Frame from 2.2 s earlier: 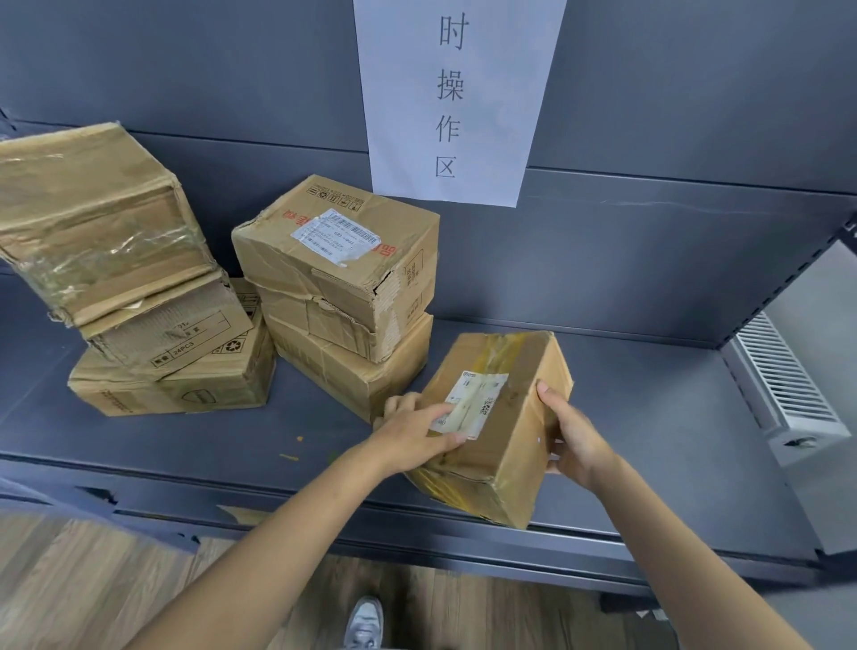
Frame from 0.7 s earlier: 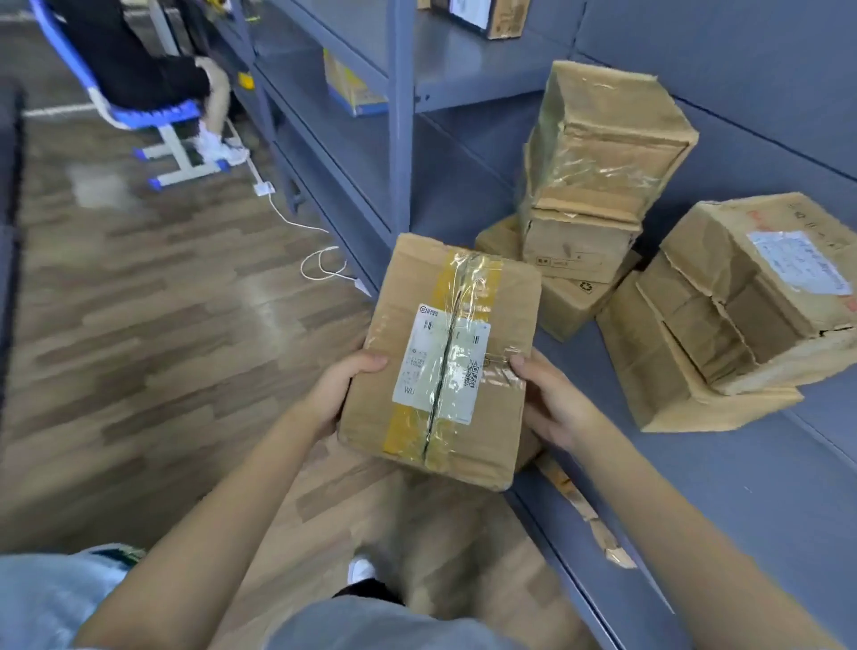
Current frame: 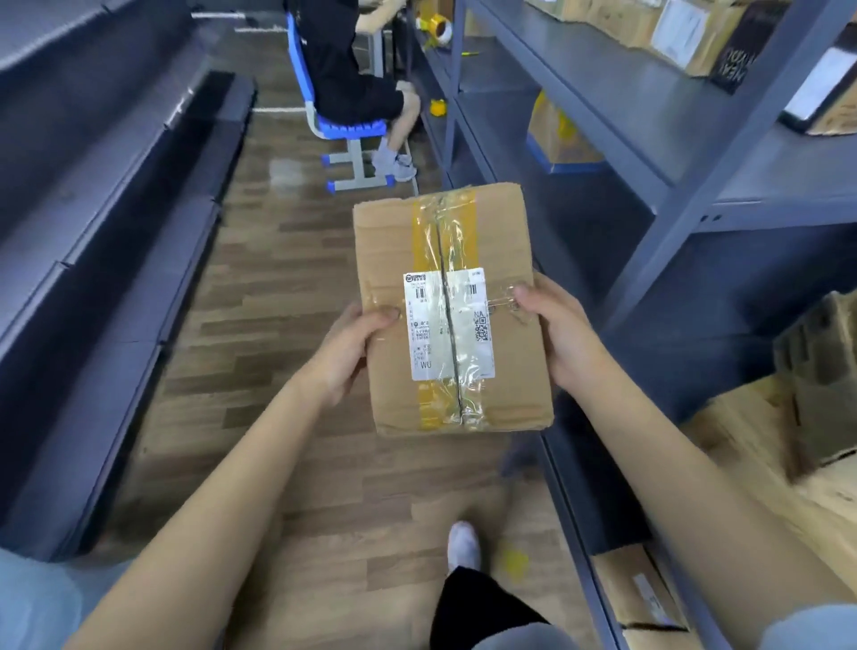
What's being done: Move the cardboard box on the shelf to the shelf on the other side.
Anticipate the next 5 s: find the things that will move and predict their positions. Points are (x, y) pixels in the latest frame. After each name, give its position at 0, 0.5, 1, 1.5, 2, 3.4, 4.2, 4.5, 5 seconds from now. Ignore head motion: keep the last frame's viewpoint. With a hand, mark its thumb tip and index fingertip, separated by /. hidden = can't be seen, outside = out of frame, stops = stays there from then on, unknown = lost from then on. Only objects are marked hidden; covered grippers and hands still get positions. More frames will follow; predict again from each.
cardboard box with yellow tape: (453, 311) (461, 159) (479, 103) (537, 40) (651, 20) (835, 111) (827, 95) (821, 91) (821, 91)
left hand: (403, 320)/(405, 302) (423, 65)/(400, 29) outside/(465, 9) outside outside (705, 40)/(722, 28) (666, 32)/outside (647, 49)/(675, 25) (590, 123)/(609, 125)
right hand: (506, 292)/(494, 273) (506, 121)/(493, 112) (503, 33)/(499, 24) outside outside (817, 45)/outside (739, 89)/(788, 105) (686, 101)/(738, 98) (579, 184)/(621, 183)

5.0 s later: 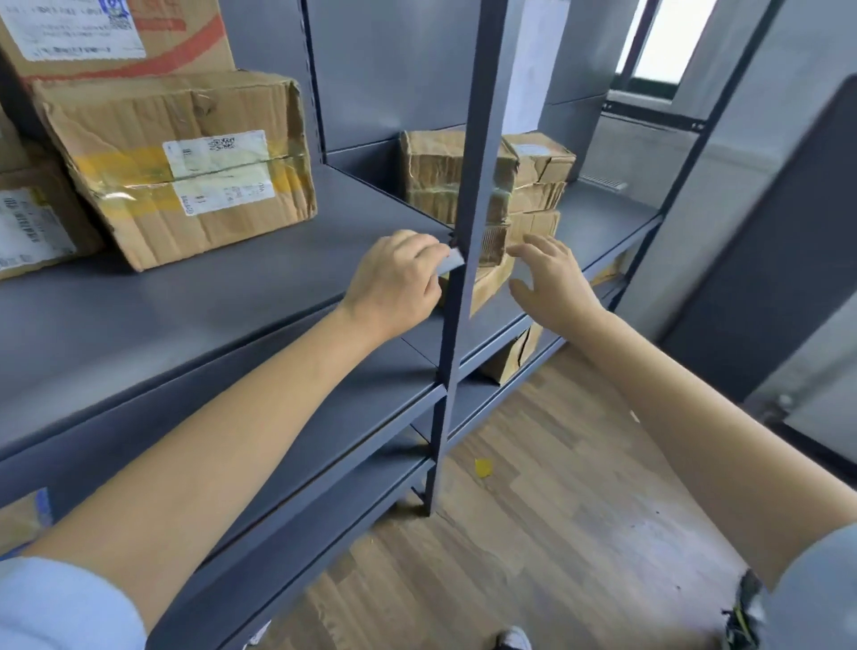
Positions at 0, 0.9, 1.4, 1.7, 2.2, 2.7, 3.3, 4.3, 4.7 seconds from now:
clear-taped cardboard box marked 69: (445, 174) (445, 174) (445, 174) (452, 169) (516, 142) (562, 185) (588, 256) (268, 360) outside
left hand: (423, 279)/(433, 260) (566, 257)/(562, 214) (451, 191)/(416, 174) (434, 202)/(394, 202) (498, 123)/(452, 106) (549, 180)/(522, 146) (602, 231)/(564, 228) outside outside
right hand: (517, 280)/(509, 252) (645, 256)/(646, 221) (540, 211)/(541, 192) (495, 200)/(491, 186) (564, 112)/(553, 101) (586, 156)/(580, 146) (584, 211)/(581, 204) (337, 279)/(292, 253) (50, 182)/outside

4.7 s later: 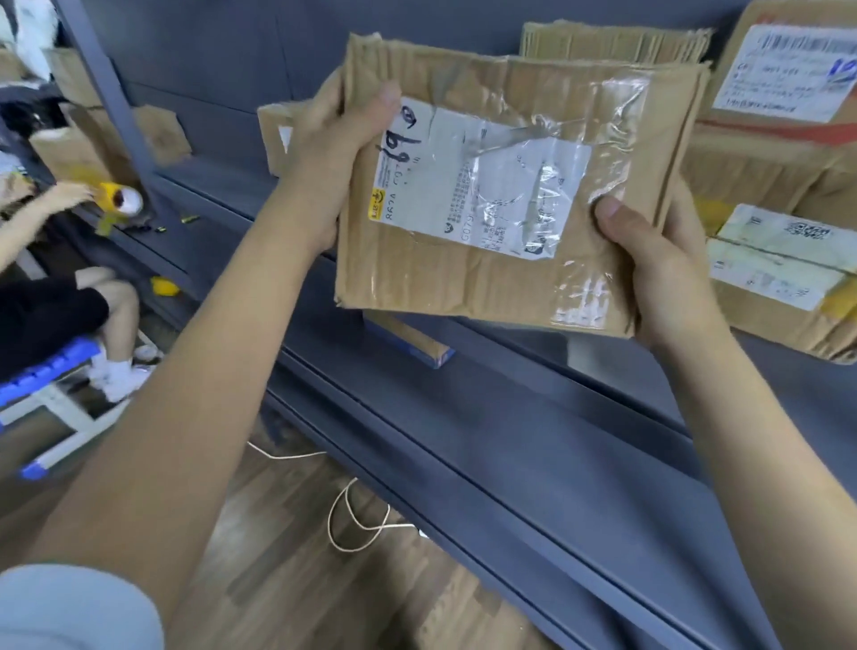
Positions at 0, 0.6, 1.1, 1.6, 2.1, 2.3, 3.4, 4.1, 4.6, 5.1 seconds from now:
clear-taped cardboard box marked 69: (509, 188) (524, 205) (542, 196) (555, 199) (576, 201) (576, 203) (608, 251) stops
left hand: (401, 94)/(403, 84) (463, 150)/(460, 107) (488, 163)/(487, 111) (501, 181)/(502, 120) (523, 178)/(526, 115) (525, 181)/(528, 112) (532, 285)/(589, 240) outside unknown
right hand: (595, 199)/(610, 152) (564, 235)/(631, 193) (583, 241)/(664, 135) (617, 229)/(677, 156) (650, 237)/(707, 154) (649, 241)/(713, 148) (622, 347)/(732, 303) unknown

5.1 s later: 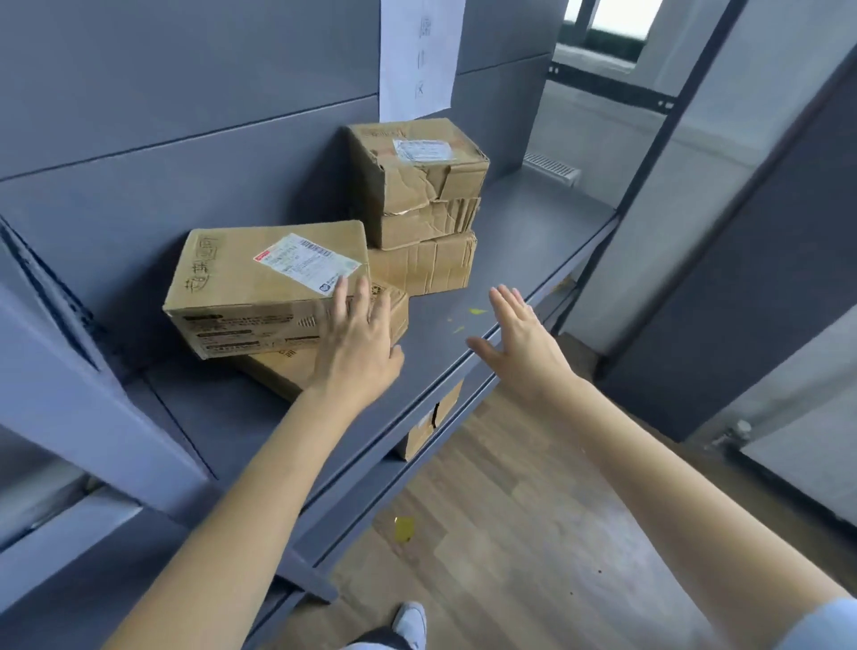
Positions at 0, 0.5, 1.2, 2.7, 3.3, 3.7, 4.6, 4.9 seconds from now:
cardboard box with handwriting and red-cornered label: (268, 285) (268, 285) (291, 263) (455, 585) hidden hidden hidden hidden
left hand: (397, 336)/(381, 277) (273, 285)/(212, 258) (213, 284)/(177, 300) outside unknown
right hand: (468, 331)/(493, 280) (371, 273)/(384, 242) (348, 271)/(348, 261) (471, 482)/(458, 463) unknown

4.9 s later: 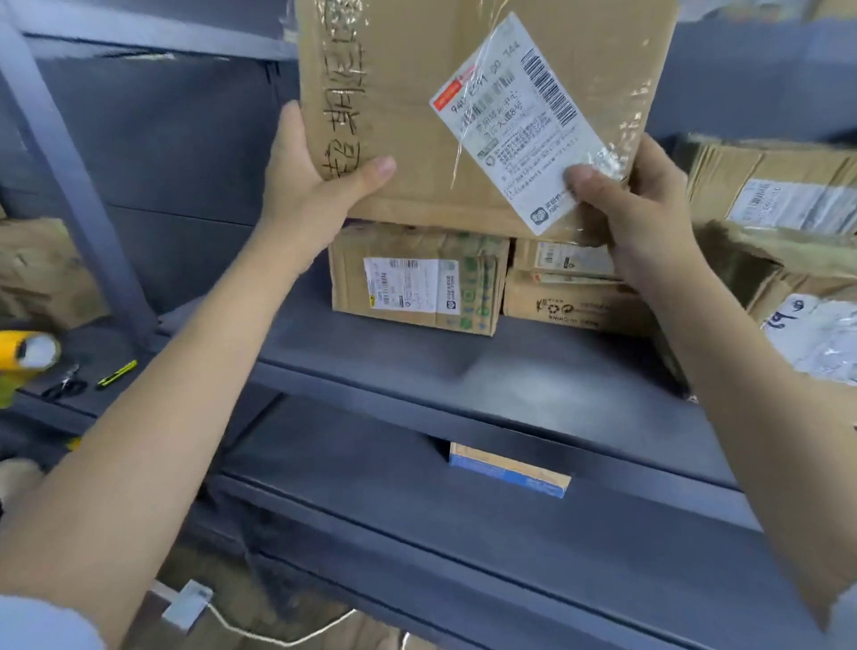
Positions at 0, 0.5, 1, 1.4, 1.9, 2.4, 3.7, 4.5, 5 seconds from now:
cardboard box with handwriting and red-cornered label: (482, 114) (549, 114) (561, 137) stops
left hand: (391, 160)/(338, 110) (486, 162)/(420, 84) (499, 180)/(450, 102) (502, 178)/(445, 92) (478, 206)/(460, 117) (586, 392)/(628, 341) outside outside outside
right hand: (565, 174)/(577, 140) (621, 146)/(651, 108) (621, 175)/(698, 96) (629, 175)/(692, 98) (584, 214)/(661, 140) (706, 429)/(793, 374) unknown

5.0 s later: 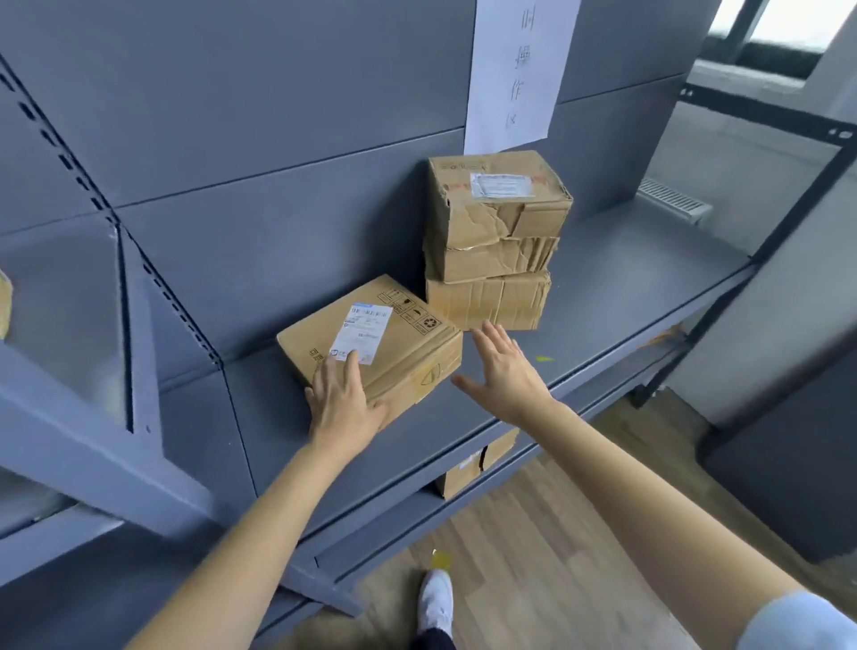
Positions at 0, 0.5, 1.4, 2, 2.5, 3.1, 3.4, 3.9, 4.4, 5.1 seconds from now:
flat cardboard box with blue-cornered label: (372, 346) (372, 351) (386, 367) (422, 420) (347, 632) hidden hidden hidden hidden hidden
left hand: (381, 400)/(351, 348) (342, 365)/(284, 359) (362, 405)/(306, 388) (448, 520)/(349, 519) outside unknown
right hand: (451, 369)/(473, 319) (432, 320)/(446, 307) (433, 362)/(446, 347) (498, 401)/(479, 356) (457, 557)/(417, 489) unknown

